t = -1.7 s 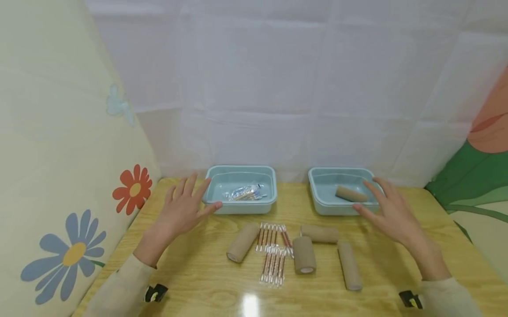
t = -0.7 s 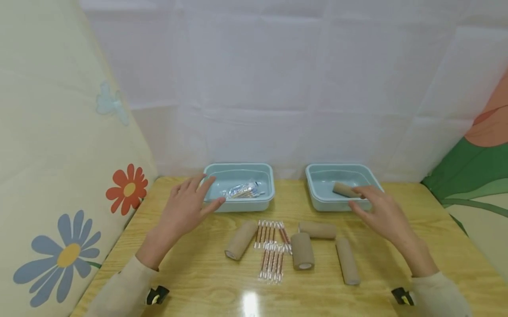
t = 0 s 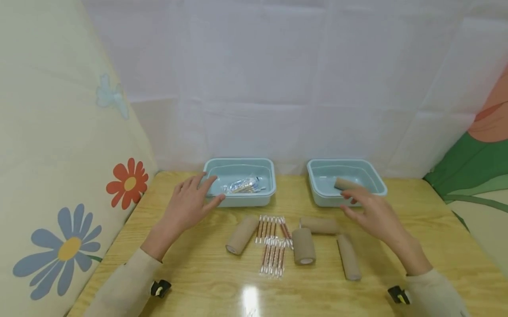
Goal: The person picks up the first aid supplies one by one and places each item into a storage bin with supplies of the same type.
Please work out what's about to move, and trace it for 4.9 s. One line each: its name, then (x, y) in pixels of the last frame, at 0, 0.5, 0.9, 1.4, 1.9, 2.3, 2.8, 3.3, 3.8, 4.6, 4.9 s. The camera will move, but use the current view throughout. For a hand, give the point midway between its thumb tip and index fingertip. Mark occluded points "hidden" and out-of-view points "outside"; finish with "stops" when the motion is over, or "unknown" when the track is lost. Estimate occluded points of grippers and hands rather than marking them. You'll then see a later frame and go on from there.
left hand: (205, 185) (208, 185) (213, 187) (222, 197) (231, 207) (234, 217) (233, 221) stops
right hand: (324, 200) (325, 199) (332, 195) (346, 192) (361, 185) (364, 187) stops

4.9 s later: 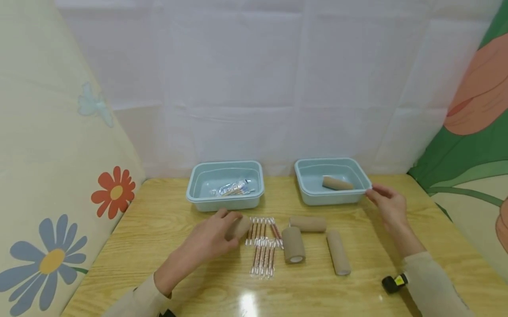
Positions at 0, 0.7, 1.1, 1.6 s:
tan bandage roll: (237, 232) (255, 216) (280, 201) (303, 188)
left hand: (223, 226) (243, 212) (264, 196) (286, 184)

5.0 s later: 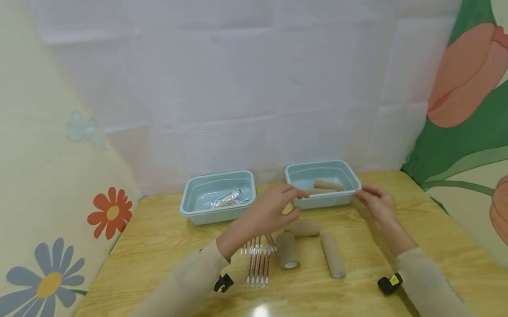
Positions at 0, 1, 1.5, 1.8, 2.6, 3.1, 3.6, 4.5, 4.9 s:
short thick tan bandage roll: (287, 250) (287, 250) (287, 250) (288, 250) (287, 250) (290, 250) (291, 250) (289, 245) (288, 240)

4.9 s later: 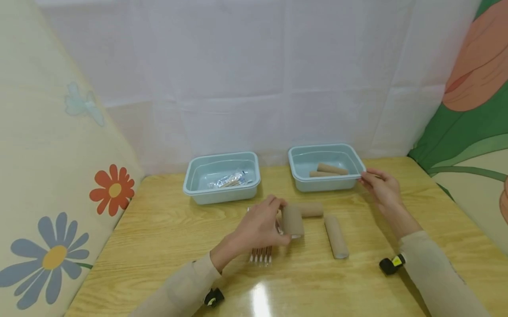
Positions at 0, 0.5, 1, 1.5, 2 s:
short thick tan bandage roll: (292, 221) (296, 206) (308, 192) (308, 178) (307, 170)
left hand: (271, 219) (276, 206) (287, 191) (288, 177) (287, 170)

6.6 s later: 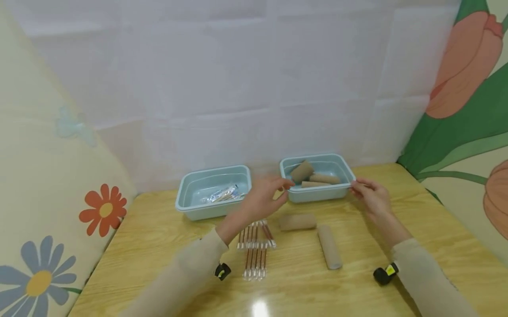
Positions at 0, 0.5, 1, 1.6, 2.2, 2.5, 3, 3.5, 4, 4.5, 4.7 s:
tan bandage roll: (298, 222) (298, 222) (298, 222) (299, 222) (300, 222) (299, 221) (301, 221) (304, 216) (311, 202) (318, 188) (319, 184)

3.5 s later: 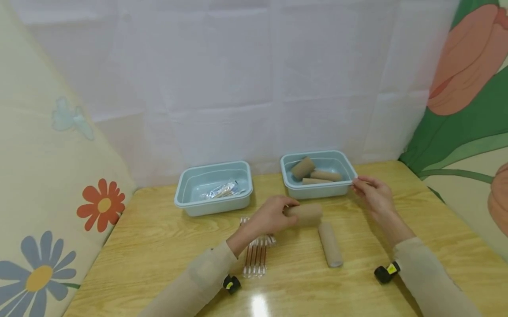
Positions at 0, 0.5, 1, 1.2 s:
tan bandage roll: (304, 213) (311, 200) (319, 186) (320, 181)
left hand: (282, 209) (288, 198) (295, 183) (296, 180)

